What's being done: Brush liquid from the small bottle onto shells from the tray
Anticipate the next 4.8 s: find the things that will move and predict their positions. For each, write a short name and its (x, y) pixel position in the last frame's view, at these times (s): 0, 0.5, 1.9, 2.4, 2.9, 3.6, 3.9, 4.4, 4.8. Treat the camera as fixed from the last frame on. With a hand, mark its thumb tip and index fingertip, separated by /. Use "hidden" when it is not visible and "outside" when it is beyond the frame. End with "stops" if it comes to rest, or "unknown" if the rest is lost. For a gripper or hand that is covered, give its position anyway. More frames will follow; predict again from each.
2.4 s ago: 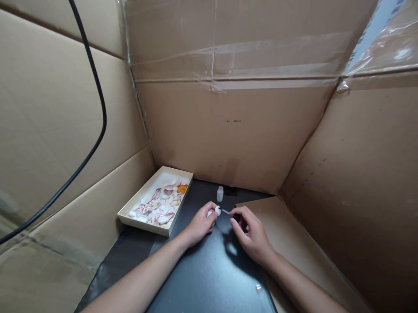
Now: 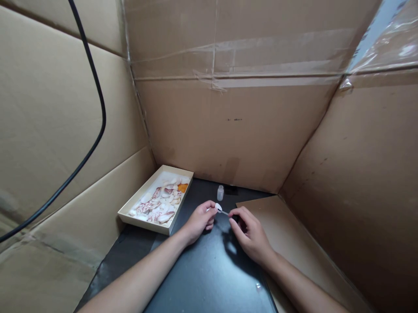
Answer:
small white shell: (217, 207) (217, 207) (217, 208) (217, 208) (218, 209) (221, 211) (221, 212) (220, 215) (220, 216)
left hand: (220, 208)/(216, 211) (219, 208)/(215, 211) (218, 208)/(214, 211) (219, 210)/(215, 210) (219, 211)/(216, 213) (224, 213)/(220, 215) (225, 214)/(220, 217) (225, 215)/(221, 219) (226, 216)/(220, 220)

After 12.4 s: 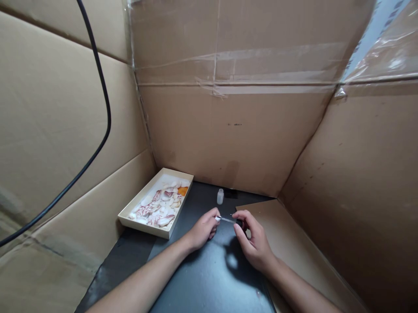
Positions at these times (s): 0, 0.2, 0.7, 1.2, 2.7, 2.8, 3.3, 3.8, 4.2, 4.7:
black bottle cap with brush: (238, 223) (240, 220) (239, 220) (239, 222) (225, 180) (225, 180) (224, 180) (225, 183) (224, 185) (223, 187)
right hand: (235, 225)/(232, 219) (236, 221)/(234, 216) (236, 219)/(234, 215) (236, 221)/(234, 216) (224, 182)/(222, 178) (224, 183)/(222, 178) (224, 183)/(222, 178) (224, 186)/(223, 181) (222, 187)/(222, 183) (221, 188)/(222, 185)

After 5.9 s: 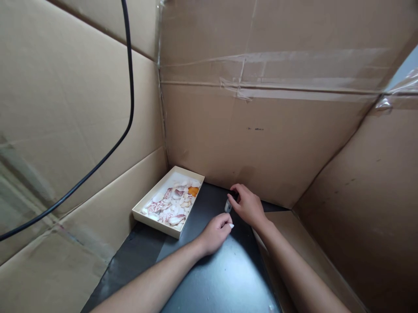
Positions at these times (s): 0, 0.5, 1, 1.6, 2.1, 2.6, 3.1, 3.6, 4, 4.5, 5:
small white shell: (231, 226) (231, 224) (229, 218) (231, 225) stops
black bottle cap with brush: (233, 194) (238, 189) (261, 199) (254, 225) (252, 228) (254, 227) (250, 233) (253, 232) stops
right hand: (231, 194)/(232, 191) (236, 190)/(236, 185) (258, 196)/(258, 194) (251, 227)/(252, 222) (250, 229)/(249, 224) (250, 231)/(246, 225) (246, 234)/(242, 232) (249, 232)/(245, 233) stops

